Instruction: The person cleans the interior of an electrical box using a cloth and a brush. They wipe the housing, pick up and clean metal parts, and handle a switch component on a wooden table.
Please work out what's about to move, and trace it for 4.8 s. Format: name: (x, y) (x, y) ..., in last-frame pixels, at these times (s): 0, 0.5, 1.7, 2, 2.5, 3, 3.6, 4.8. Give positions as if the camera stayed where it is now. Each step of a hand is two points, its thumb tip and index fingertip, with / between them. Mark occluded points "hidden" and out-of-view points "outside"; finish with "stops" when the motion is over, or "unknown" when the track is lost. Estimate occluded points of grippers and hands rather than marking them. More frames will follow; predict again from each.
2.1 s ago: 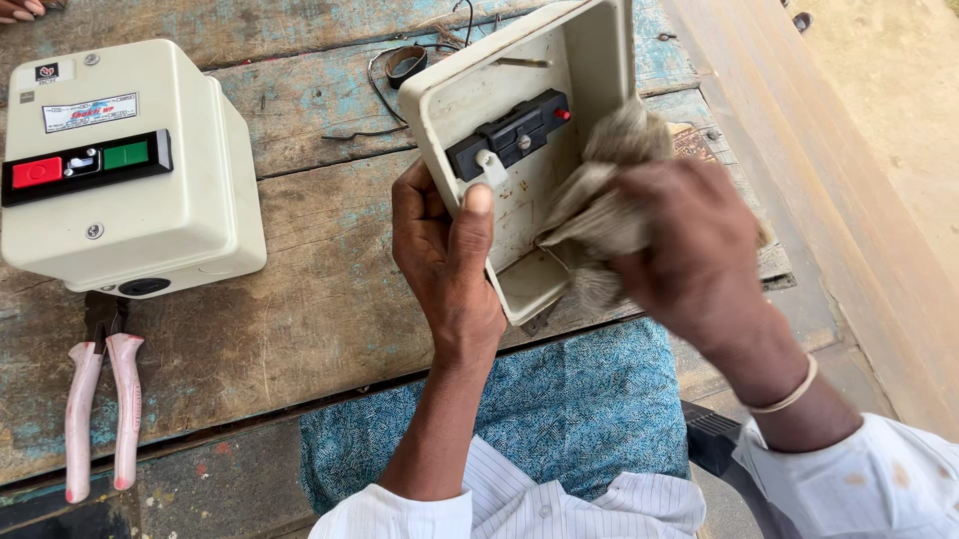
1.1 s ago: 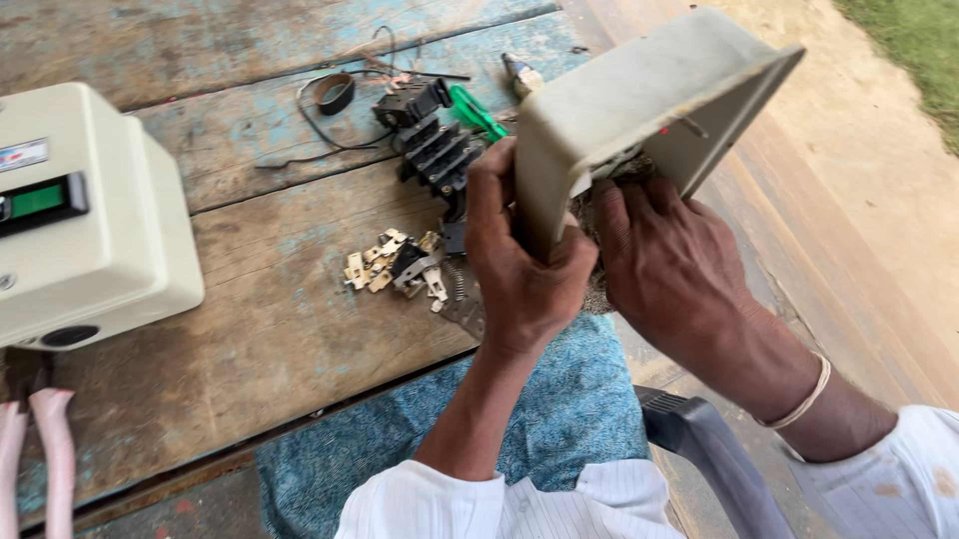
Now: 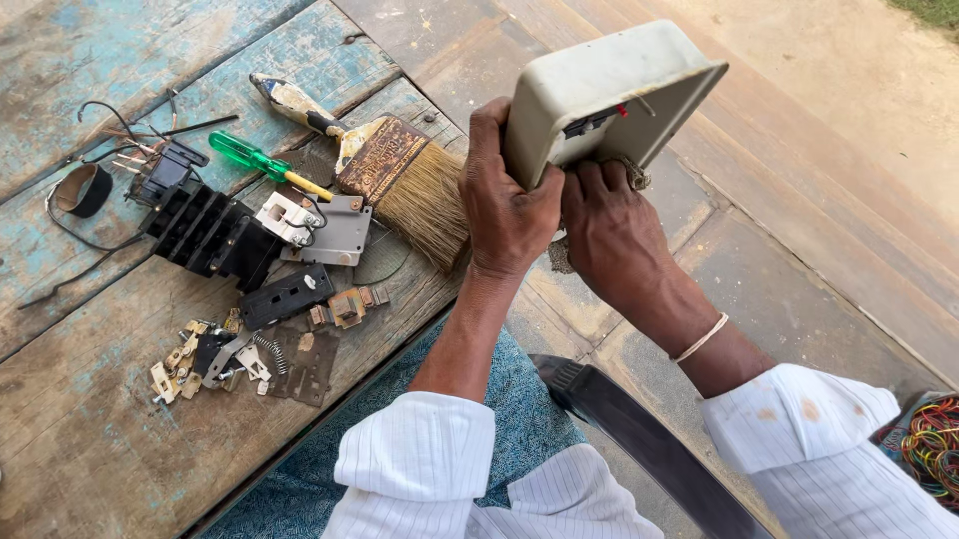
cream electrical box cover: (607, 105) (609, 110) (601, 101) (609, 114) (592, 112) (576, 137) (580, 146) (601, 144)
dirty grey-beige cloth: (599, 202) (618, 235) (574, 185) (579, 218) (565, 212) (555, 221) (556, 239) (584, 245)
left hand: (548, 163)/(518, 108) (539, 158)/(498, 80) (541, 156)/(498, 78) (530, 149)/(499, 77) (521, 153)/(502, 85) (510, 156)/(483, 90) (513, 159)/(494, 101) (521, 161)/(495, 95)
right hand: (577, 210)/(571, 179) (628, 254)/(646, 200) (586, 205)/(588, 156) (601, 229)/(592, 196) (595, 220)/(571, 188) (582, 224)/(565, 183) (580, 253)/(562, 211) (606, 268)/(607, 214)

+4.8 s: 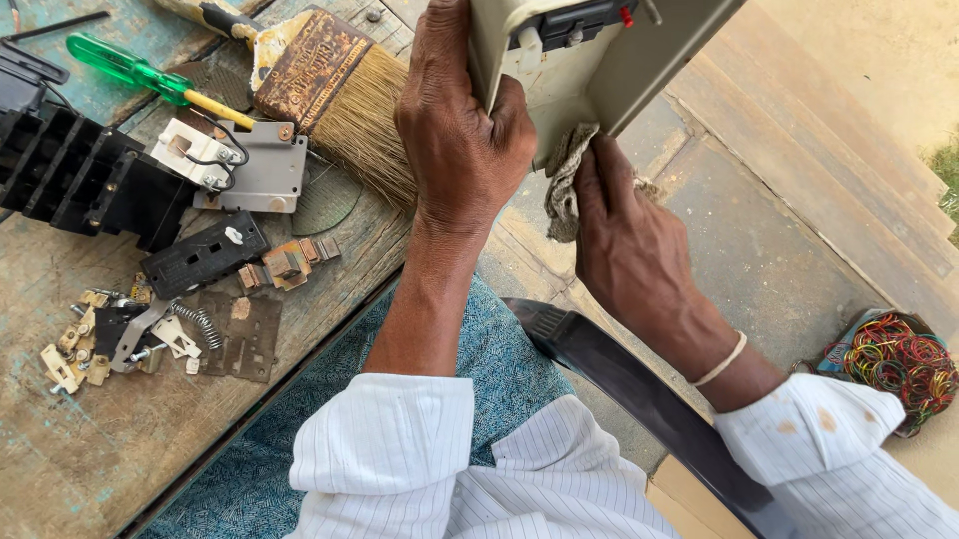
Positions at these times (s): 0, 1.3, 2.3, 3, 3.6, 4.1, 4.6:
cream electrical box cover: (592, 52) (584, 35) (582, 31) (581, 22) (580, 20) (564, 21) (564, 23)
dirty grey-beige cloth: (566, 183) (576, 185) (566, 83) (569, 86) (555, 81) (555, 155) (552, 163)
left hand: (491, 78)/outside (488, 61)/outside (507, 38)/outside (507, 39)/outside (510, 37)/outside (492, 17)/outside (496, 20)/outside
right hand: (592, 209)/(594, 145) (606, 194)/(595, 138) (503, 177)/(491, 151) (504, 189)/(501, 163) (492, 167)/(490, 118) (569, 182)/(543, 155) (553, 219)/(525, 190)

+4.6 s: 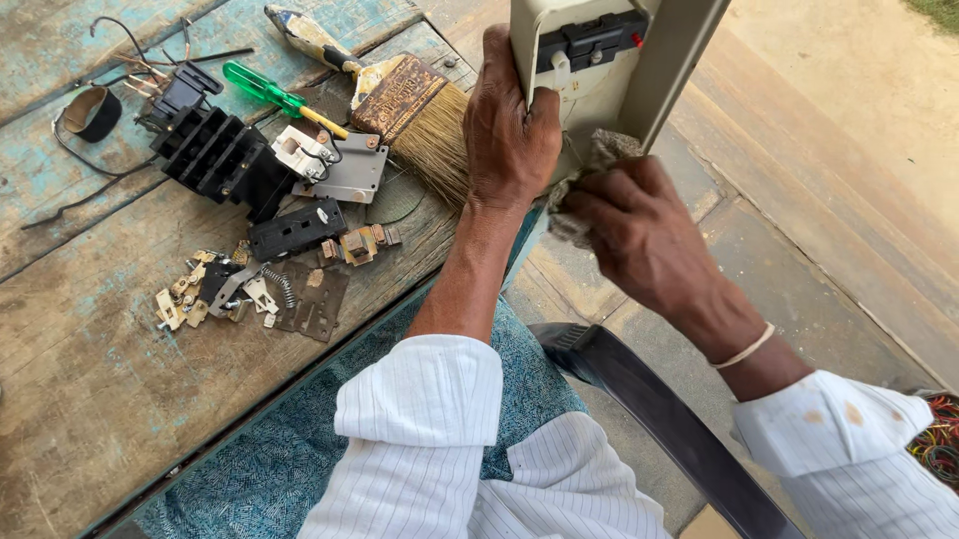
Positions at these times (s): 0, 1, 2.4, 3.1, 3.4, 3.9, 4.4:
cream electrical box cover: (607, 63) (622, 63) (606, 83) (226, 172) outside outside outside
dirty grey-beige cloth: (587, 177) (587, 206) (577, 195) (344, 339) (6, 488) (28, 531) (45, 535)
left hand: (551, 57)/(527, 39) (564, 73)/(538, 37) (539, 86)/(532, 48) (169, 177)/(131, 173) outside outside outside
right hand: (584, 226)/(562, 198) (611, 210)/(589, 181) (602, 183)/(585, 135) (312, 198)/(308, 192) (21, 428)/outside (29, 495)/outside (50, 499)/(11, 498)

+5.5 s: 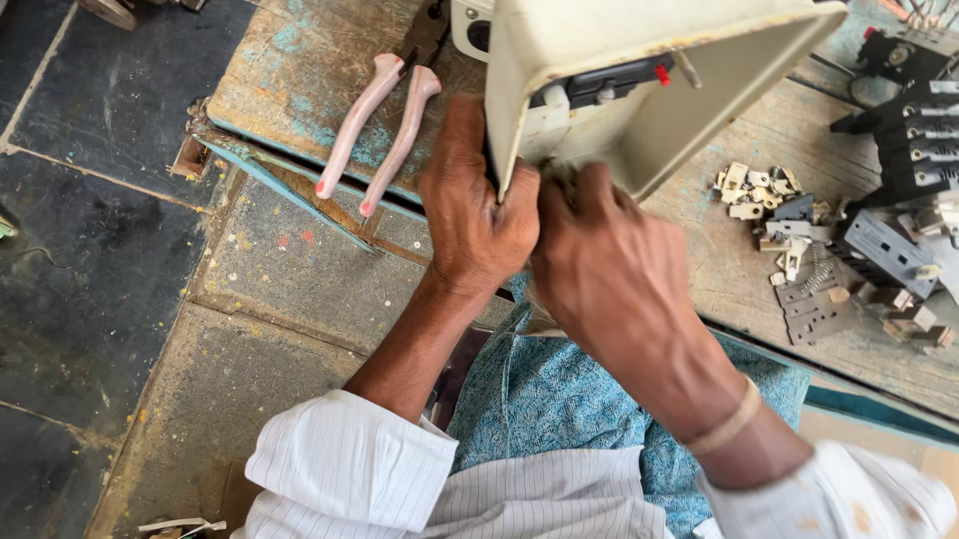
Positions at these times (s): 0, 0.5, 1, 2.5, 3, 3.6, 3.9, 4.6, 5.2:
cream electrical box cover: (637, 75) (647, 63) (645, 66) (649, 51) (644, 64) (649, 73) (641, 71) (643, 72) (636, 79)
dirty grey-beige cloth: (551, 177) (539, 285) (524, 279) (558, 201) (539, 212) (537, 250) (585, 189) (558, 200) (596, 172)
left hand: (516, 148)/(509, 110) (513, 152)/(513, 123) (551, 163)/(526, 103) (533, 124)/(498, 36) (531, 130)/(505, 42) (530, 132)/(500, 41) (527, 136)/(501, 38) (555, 141)/(523, 52) (570, 164)/(508, 62)
right hand: (552, 236)/(558, 193) (552, 201)/(545, 168) (552, 173)/(550, 138) (592, 173)/(605, 95) (558, 232)/(544, 121) (556, 254)/(548, 165) (608, 180)/(607, 138) (570, 211)/(560, 153) (631, 207)/(671, 99)

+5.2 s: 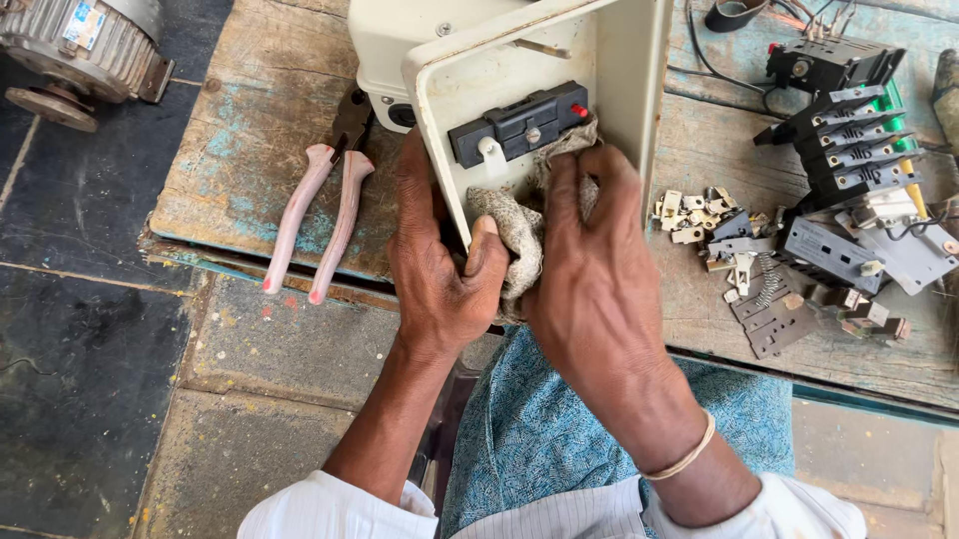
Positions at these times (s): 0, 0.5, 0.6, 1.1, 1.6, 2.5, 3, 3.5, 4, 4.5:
cream electrical box cover: (539, 135) (539, 128) (534, 130) (530, 132) (529, 135) (526, 135) (521, 143) (534, 137) (523, 141) (529, 145)
dirty grey-beige cloth: (524, 217) (543, 191) (537, 192) (539, 193) (527, 192) (516, 212) (524, 206) (515, 208) (555, 182) (554, 225)
left hand: (493, 216)/(426, 131) (491, 219)/(429, 134) (495, 214)/(425, 129) (485, 235)/(422, 134) (486, 240)/(416, 133) (487, 232)/(421, 136) (495, 224)/(421, 136) (492, 231)/(431, 138) (490, 216)/(421, 139) (486, 227)/(416, 141)
right hand: (562, 245)/(576, 146) (565, 204)/(631, 113) (555, 223)/(617, 126) (543, 259)/(587, 161) (499, 239)/(580, 135) (509, 231)/(569, 147) (557, 216)/(550, 171) (550, 205)/(538, 176) (589, 198)/(577, 155) (578, 242)/(574, 213)

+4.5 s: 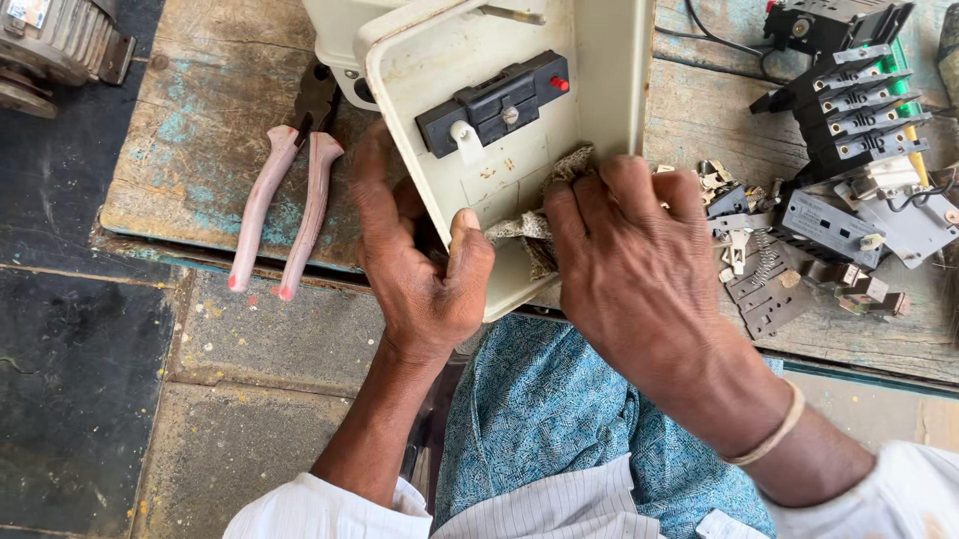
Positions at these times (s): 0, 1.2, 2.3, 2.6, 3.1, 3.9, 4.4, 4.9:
cream electrical box cover: (512, 132) (530, 133) (517, 124) (512, 133) (526, 126) (542, 129) stops
dirty grey-beige cloth: (542, 217) (535, 222) (553, 280) (705, 186) (728, 179) (665, 174) (681, 185) (681, 185)
left hand: (469, 223)/(389, 130) (489, 225)/(388, 134) (469, 198)/(388, 127) (463, 195)/(393, 110) (475, 185)/(407, 113) (503, 257)/(511, 224) (539, 263)/(527, 251) (535, 266)/(525, 268)
right hand: (569, 234)/(563, 203) (573, 253)/(583, 224) (599, 267)/(588, 226) (770, 187)/(775, 164) (800, 162)/(788, 136) (587, 261)/(562, 220) (578, 276)/(559, 243) (552, 243)/(547, 190)

